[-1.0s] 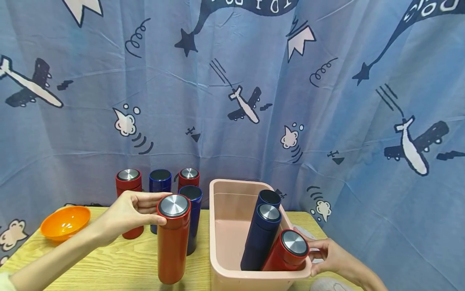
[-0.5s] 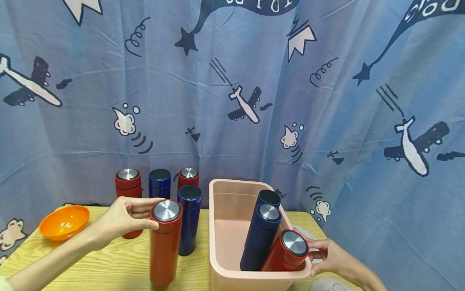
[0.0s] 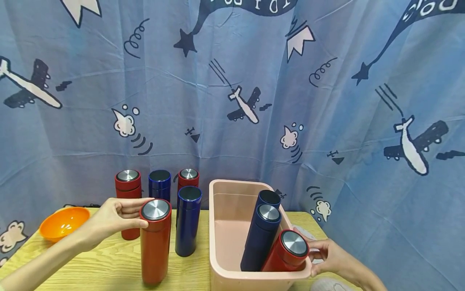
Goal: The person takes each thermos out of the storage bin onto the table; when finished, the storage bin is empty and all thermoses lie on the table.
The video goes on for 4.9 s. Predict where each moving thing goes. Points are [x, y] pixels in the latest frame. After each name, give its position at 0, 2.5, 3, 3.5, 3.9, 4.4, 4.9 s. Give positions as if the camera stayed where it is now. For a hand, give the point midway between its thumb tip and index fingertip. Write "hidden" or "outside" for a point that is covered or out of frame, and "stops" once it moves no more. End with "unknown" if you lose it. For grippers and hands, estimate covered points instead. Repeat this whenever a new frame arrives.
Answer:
red thermos with silver lid: [155, 242] [158, 224] stops
left hand: [160, 209] [162, 195] [165, 196] [165, 196] [165, 194] [152, 192] [148, 194]

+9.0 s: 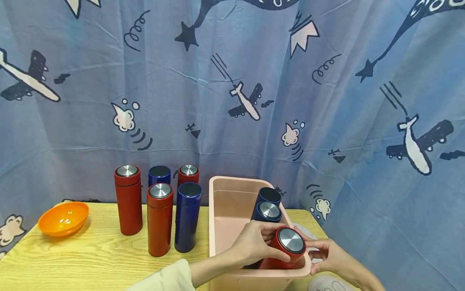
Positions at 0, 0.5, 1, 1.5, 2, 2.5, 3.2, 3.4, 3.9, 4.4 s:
red thermos with silver lid: [282, 254] [275, 250] [268, 245] [260, 239] [249, 232] [242, 228] [235, 213] [232, 210] [206, 215] [179, 221]
left hand: [297, 240] [288, 231] [281, 225] [270, 216] [259, 205] [257, 198] [245, 173] [239, 165] [212, 166] [185, 178]

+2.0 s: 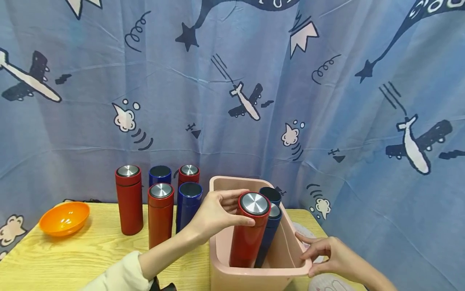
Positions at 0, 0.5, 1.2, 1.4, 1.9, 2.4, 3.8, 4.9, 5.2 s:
red thermos with silver lid: [249, 231] [243, 228] [236, 213] [233, 210] [207, 214] [180, 220] [127, 261] [115, 229] [119, 222]
left hand: [260, 204] [257, 197] [246, 173] [240, 164] [213, 166] [186, 177] [136, 228] [124, 198] [125, 193]

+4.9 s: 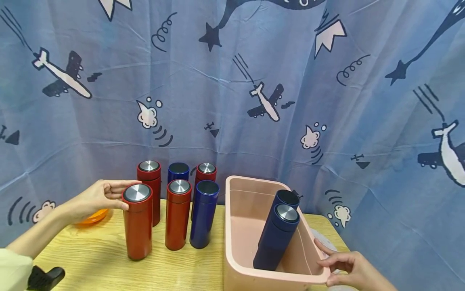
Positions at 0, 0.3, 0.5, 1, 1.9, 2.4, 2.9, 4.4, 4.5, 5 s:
red thermos with silver lid: [138, 222] [141, 216] stops
left hand: [146, 193] [147, 188] [148, 187] [149, 188] [146, 188] [135, 187] [132, 181] [241, 218] [250, 220] [271, 218]

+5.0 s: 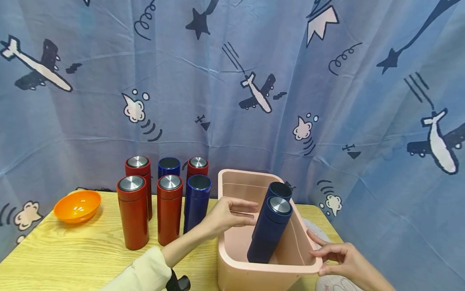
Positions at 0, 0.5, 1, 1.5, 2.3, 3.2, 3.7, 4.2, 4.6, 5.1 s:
matte navy thermos with silver lid: [270, 230] [270, 230] [270, 230] [270, 231] [268, 232] [267, 233] [264, 234] [265, 231] [265, 228] [260, 220]
left hand: [264, 212] [273, 202] [276, 202] [280, 204] [282, 208] [281, 211] [279, 213] [278, 209] [277, 204] [275, 192]

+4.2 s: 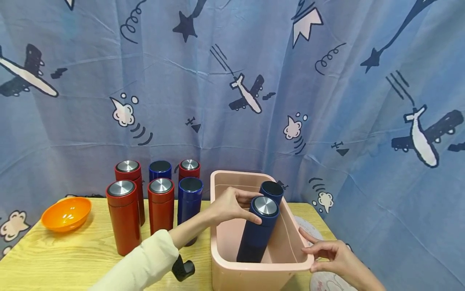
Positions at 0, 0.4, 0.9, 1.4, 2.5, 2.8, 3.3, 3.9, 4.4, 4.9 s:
matte navy thermos with silver lid: [257, 230] [256, 227] [250, 219] [245, 214] [201, 185] [183, 196] [173, 219] [173, 238] [177, 242] [182, 244]
left hand: [269, 207] [268, 202] [265, 191] [258, 184] [203, 145] [186, 157] [177, 185] [181, 207] [184, 211] [191, 212]

